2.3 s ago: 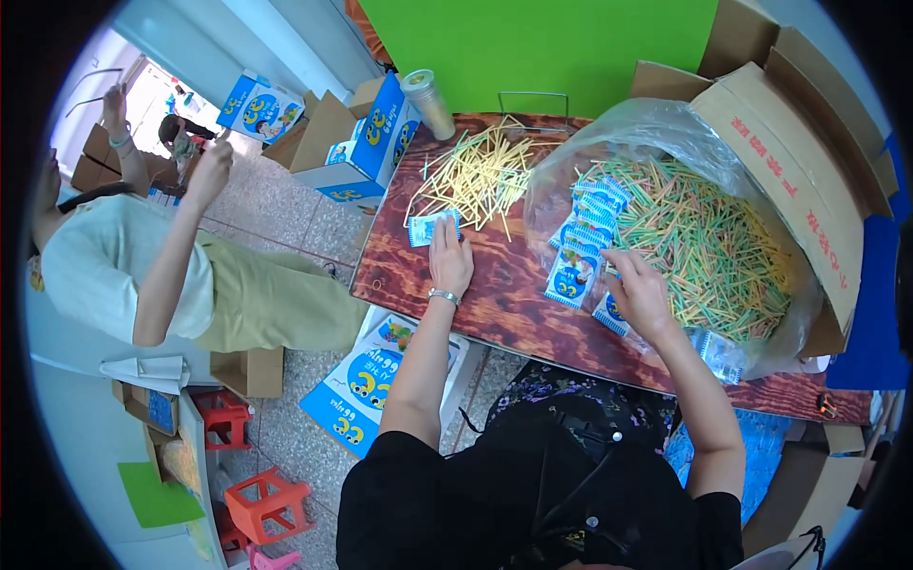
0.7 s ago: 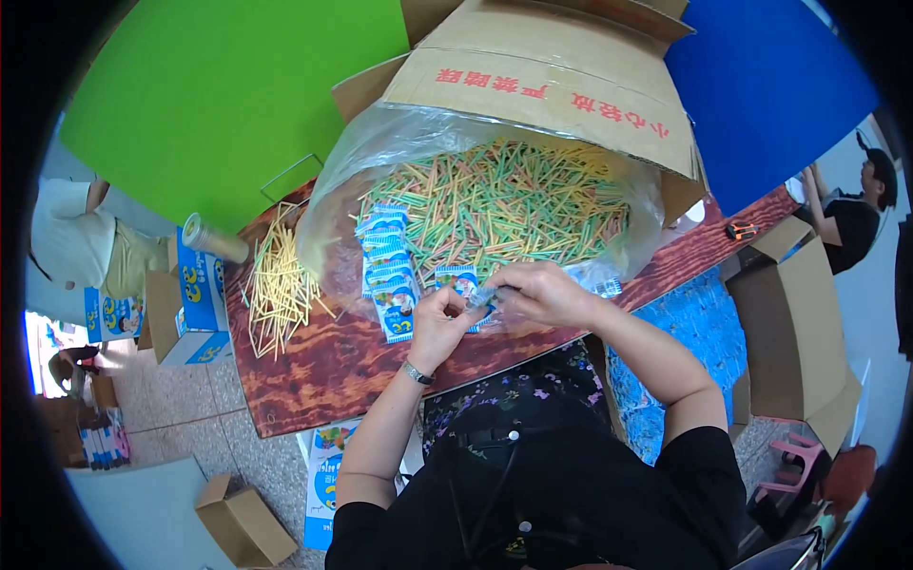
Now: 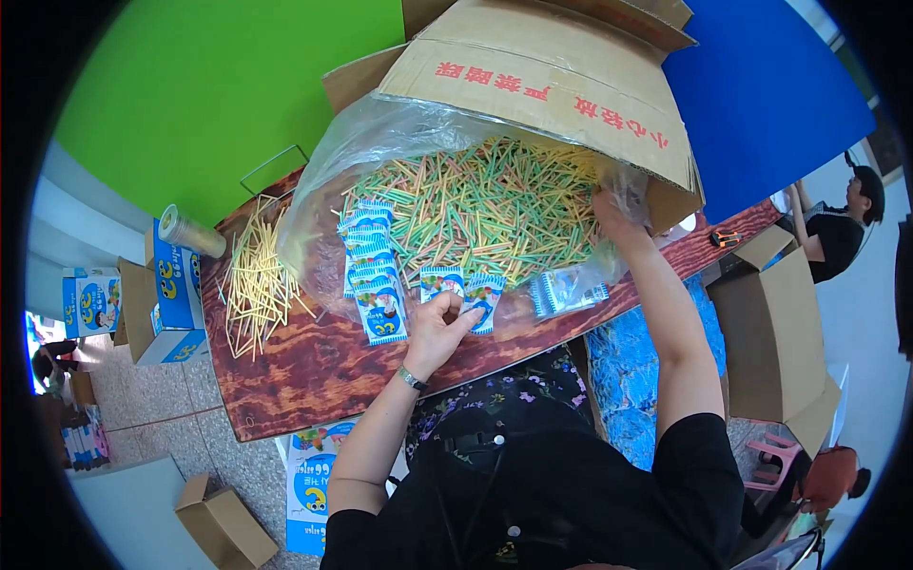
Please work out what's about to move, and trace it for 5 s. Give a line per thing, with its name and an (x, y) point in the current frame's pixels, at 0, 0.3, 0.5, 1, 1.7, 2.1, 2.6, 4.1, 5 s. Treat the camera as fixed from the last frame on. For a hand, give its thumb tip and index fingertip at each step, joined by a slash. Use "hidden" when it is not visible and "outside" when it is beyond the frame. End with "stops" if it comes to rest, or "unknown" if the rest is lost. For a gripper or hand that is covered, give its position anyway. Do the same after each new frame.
blue snack packet: (482, 299) (490, 291) (475, 284) (442, 231) (447, 273) (452, 276) (457, 274) (452, 274) (395, 298)
bunch of colored candy straws: hidden hidden hidden hidden hidden (585, 199) (575, 206) (459, 263) hidden
left hand: (480, 312)/(464, 316) (479, 307)/(467, 310) (470, 300)/(458, 299) (454, 252)/(439, 265) (448, 284)/(429, 295) (453, 288)/(435, 298) (457, 290)/(439, 292) (453, 290)/(439, 281) (395, 308)/(376, 306)
right hand: (598, 186)/(603, 174) (607, 179)/(612, 165) (580, 199)/(582, 191) (512, 285)/(521, 284) (587, 207)/(589, 211) (590, 219)/(581, 204) (578, 215)/(580, 214) (491, 269)/(466, 229) (453, 275)/(450, 256)

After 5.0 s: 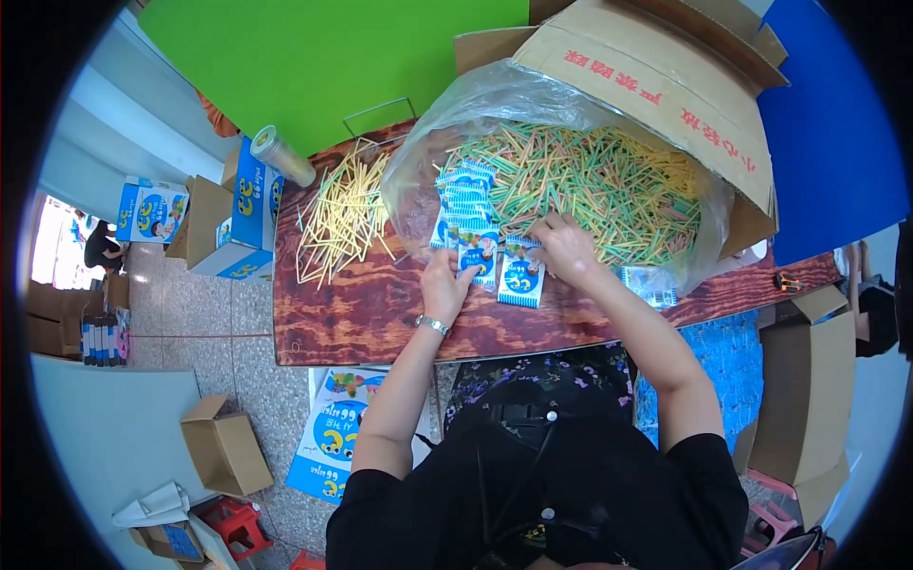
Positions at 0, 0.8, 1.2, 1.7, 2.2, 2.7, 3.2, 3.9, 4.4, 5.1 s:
blue snack packet: (521, 274) (533, 256) (551, 259) (554, 266) (546, 264) (539, 256) (539, 252) (531, 252) (533, 252) (543, 246)
bunch of colored candy straws: hidden hidden hidden hidden (671, 208) (648, 204) (606, 197) (560, 237) (555, 243) (553, 240)
left hand: (474, 270)/(456, 264) (528, 274)/(520, 260) (553, 278)/(535, 277) (544, 277)/(526, 280) (544, 275)/(525, 280) (538, 271)/(523, 270) (534, 265)/(521, 266) (521, 257)/(516, 253) (526, 262)/(522, 258) (529, 256)/(530, 247)
right hand: (538, 252)/(539, 233) (552, 258)/(554, 247) (570, 261)/(566, 246) (679, 210)/(680, 198) (680, 206)/(687, 193) (652, 209)/(655, 215) (616, 213)/(614, 208) (597, 240)/(595, 234) (584, 240)/(584, 233) (576, 245)/(562, 230)

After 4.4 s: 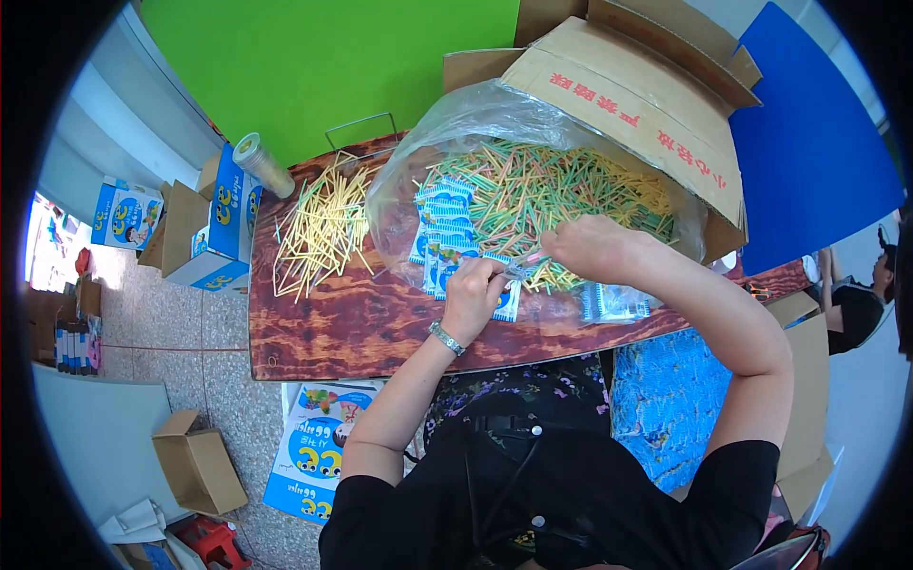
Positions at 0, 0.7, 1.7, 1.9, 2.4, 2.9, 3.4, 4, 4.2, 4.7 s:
blue snack packet: (511, 266) (521, 261) (439, 266) (435, 277) (445, 276) stops
blue snack packet: (506, 302) (506, 302) (506, 302) (506, 302) (551, 275) (558, 274) (556, 272) (535, 222) (546, 194) (579, 186)
bunch of mostly yellow candy straws: hidden hidden hidden hidden hidden hidden hidden (600, 227) (573, 245) (577, 246)
left hand: (504, 277)/(500, 273) (507, 271)/(508, 262) (434, 274)/(420, 265) (435, 274)/(414, 252) (521, 285)/(508, 296) (532, 295)/(514, 297) (529, 292)/(511, 295) (526, 239)/(514, 251) (543, 207)/(541, 216) (568, 200)/(563, 209)
right hand: (562, 254)/(561, 248) (554, 260)/(541, 246) (521, 258)/(517, 248) (538, 254)/(528, 248) (538, 274)/(543, 264) (631, 223)/(625, 209) (620, 212)/(621, 209) (599, 240)/(597, 250) (575, 257)/(571, 263) (580, 235)/(560, 250)

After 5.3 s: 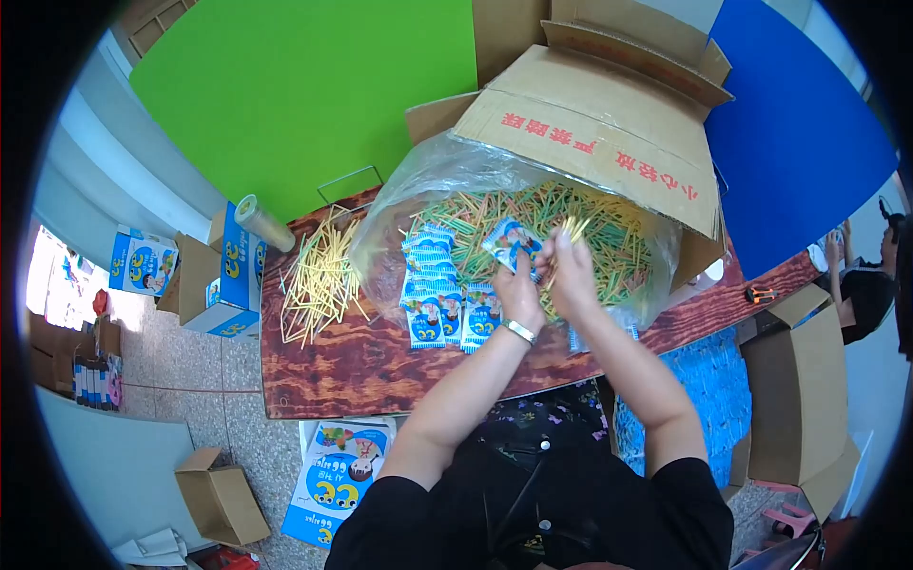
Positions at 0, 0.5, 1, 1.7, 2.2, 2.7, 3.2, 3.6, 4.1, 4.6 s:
blue snack packet: (512, 244) (506, 236) (519, 282) (514, 285) (524, 266) (415, 332) (424, 323) stops
blue snack packet: (479, 318) (479, 318) (479, 318) (479, 318) (479, 318) (479, 318) (479, 318) (479, 318) (526, 326) (522, 314)
bunch of mostly yellow candy straws: (568, 239) (556, 255) (553, 275) (531, 275) hidden hidden hidden hidden hidden hidden
left hand: (524, 246)/(529, 244) (515, 246)/(521, 252) (513, 291)/(497, 293) (526, 295)/(515, 284) (530, 289)/(518, 273) (415, 339)/(406, 337) (418, 326)/(401, 312) (428, 320)/(404, 301) (507, 330)/(505, 336) (506, 327)/(500, 330)
right hand: (560, 235)/(549, 240) (549, 249)/(539, 249) (562, 288)/(571, 275) (568, 287)/(566, 272) (542, 263)/(535, 246) (549, 272)/(549, 267) (496, 298)/(497, 280) (502, 292)/(503, 278) (518, 318)/(521, 304) (600, 250)/(596, 240)

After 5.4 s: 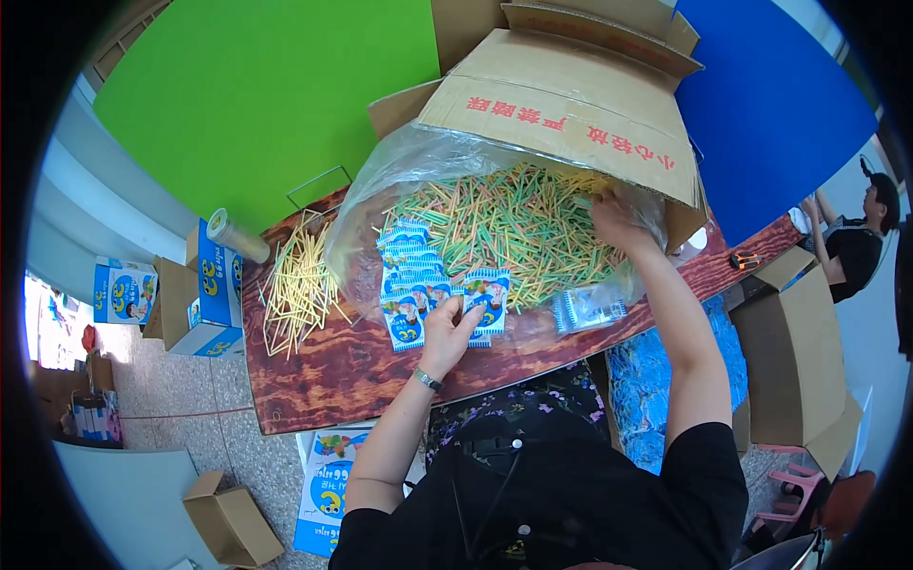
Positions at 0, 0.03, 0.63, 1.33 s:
blue snack packet: (486, 298) (485, 298) (471, 294) (460, 303)
bunch of mostly green candy straws: (586, 202) (585, 201) (544, 229) (513, 254)
left hand: (484, 308)/(471, 321) (483, 307)/(470, 321) (488, 290)/(471, 293) (485, 290)/(471, 286)
right hand: (605, 207)/(607, 198) (602, 209)/(604, 199) (550, 246)/(555, 238) (525, 272)/(530, 259)

